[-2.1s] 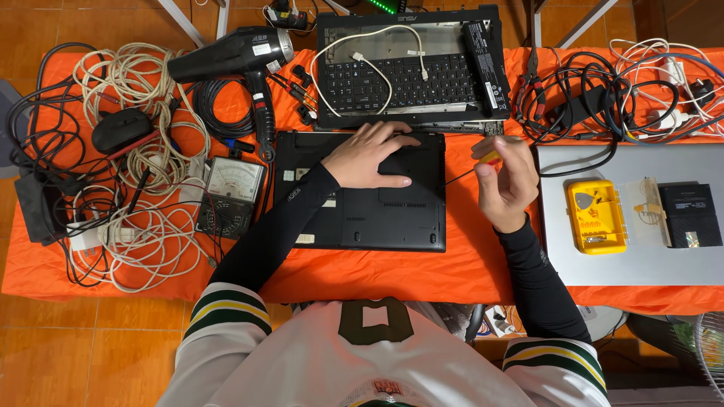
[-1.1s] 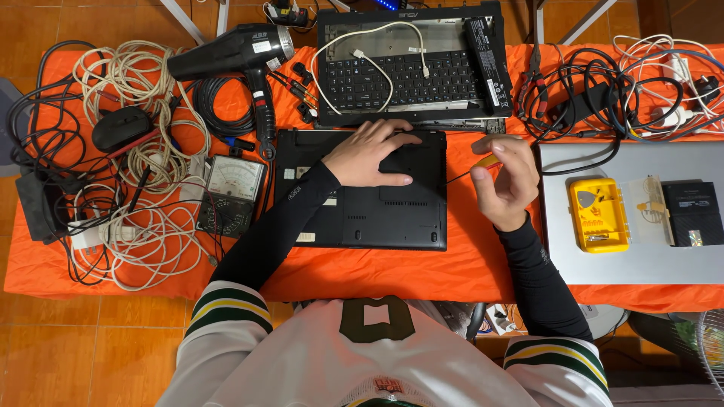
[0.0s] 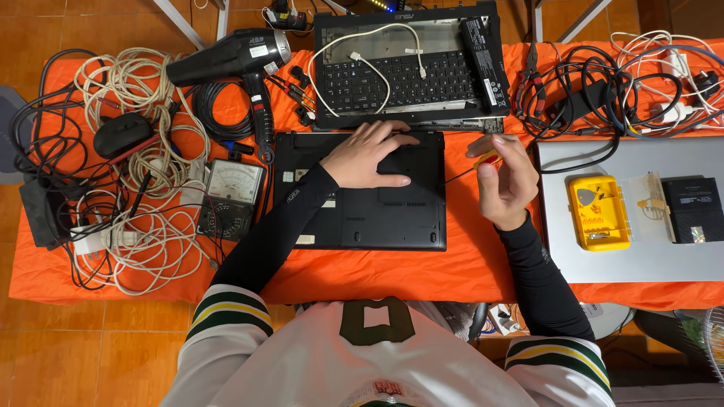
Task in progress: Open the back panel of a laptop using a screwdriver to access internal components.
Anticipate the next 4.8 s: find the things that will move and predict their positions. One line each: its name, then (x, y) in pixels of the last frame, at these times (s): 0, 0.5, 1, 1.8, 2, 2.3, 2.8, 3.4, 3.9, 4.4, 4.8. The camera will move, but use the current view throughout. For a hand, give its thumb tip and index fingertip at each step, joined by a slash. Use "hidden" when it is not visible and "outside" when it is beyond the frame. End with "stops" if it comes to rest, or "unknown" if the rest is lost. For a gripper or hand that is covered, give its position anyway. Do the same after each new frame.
right hand: (478, 164)/(492, 137) (483, 161)/(496, 132) (473, 161)/(496, 131) (463, 162)/(486, 139) (473, 161)/(494, 133) (467, 163)/(488, 137) (484, 160)/(495, 133) (482, 161)/(496, 134) (471, 163)/(496, 133) (466, 161)/(492, 136) (460, 164)/(484, 140)

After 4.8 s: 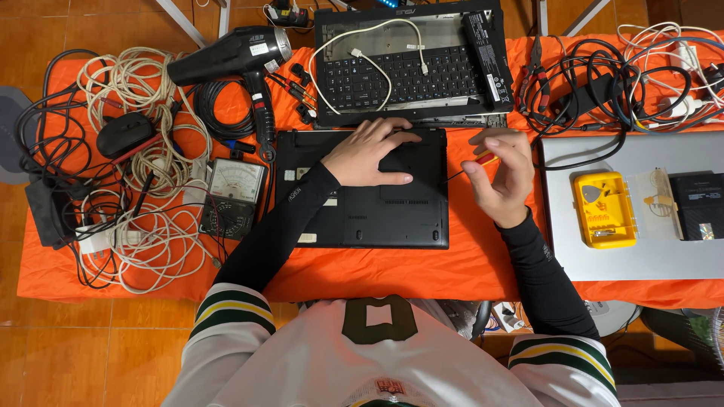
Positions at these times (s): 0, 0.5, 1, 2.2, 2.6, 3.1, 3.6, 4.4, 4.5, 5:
right hand: (463, 161)/(488, 137) (466, 159)/(491, 133) (472, 167)/(494, 131) (469, 162)/(493, 133) (483, 158)/(498, 128) (485, 160)/(500, 131) (486, 158)/(500, 131) (469, 159)/(493, 134) (473, 159)/(498, 132) (476, 158)/(495, 132)

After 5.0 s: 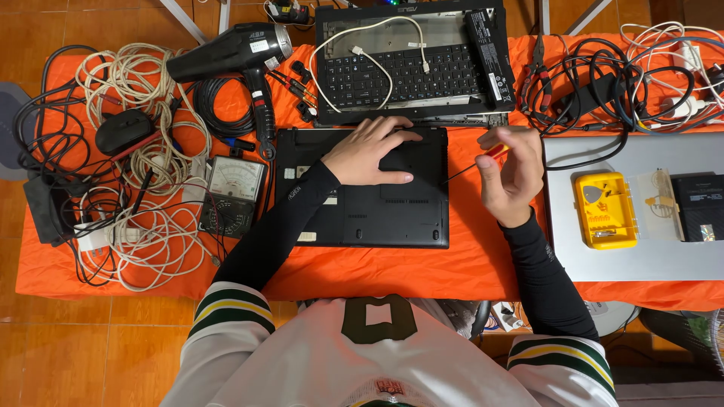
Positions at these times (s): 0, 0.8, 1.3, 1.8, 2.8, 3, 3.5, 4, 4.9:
right hand: (478, 155)/(498, 129) (489, 154)/(505, 124) (488, 153)/(506, 124) (483, 153)/(503, 129) (476, 155)/(500, 131) (485, 153)/(508, 125) (476, 155)/(503, 127) (474, 160)/(489, 135) (504, 154)/(533, 131)

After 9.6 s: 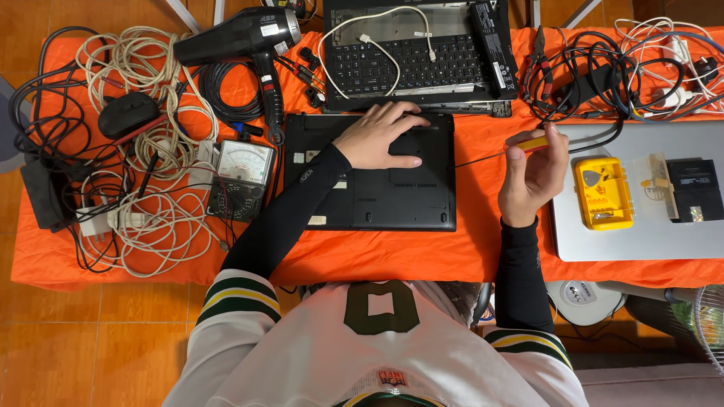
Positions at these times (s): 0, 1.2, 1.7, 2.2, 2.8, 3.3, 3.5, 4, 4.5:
yellow and red handled screwdriver: (505, 153) (510, 157) hidden hidden (693, 227) (685, 238) (688, 239) (624, 182) (473, 143)
left hand: (416, 166)/(424, 125) (408, 170)/(416, 132) (410, 175)/(418, 140) (414, 178)/(424, 143) (416, 182)/(423, 147) (415, 182)/(423, 145) (418, 182)/(426, 141) unknown
right hand: (511, 145)/(550, 124) (526, 151)/(564, 134) (602, 180)/(628, 178) unknown

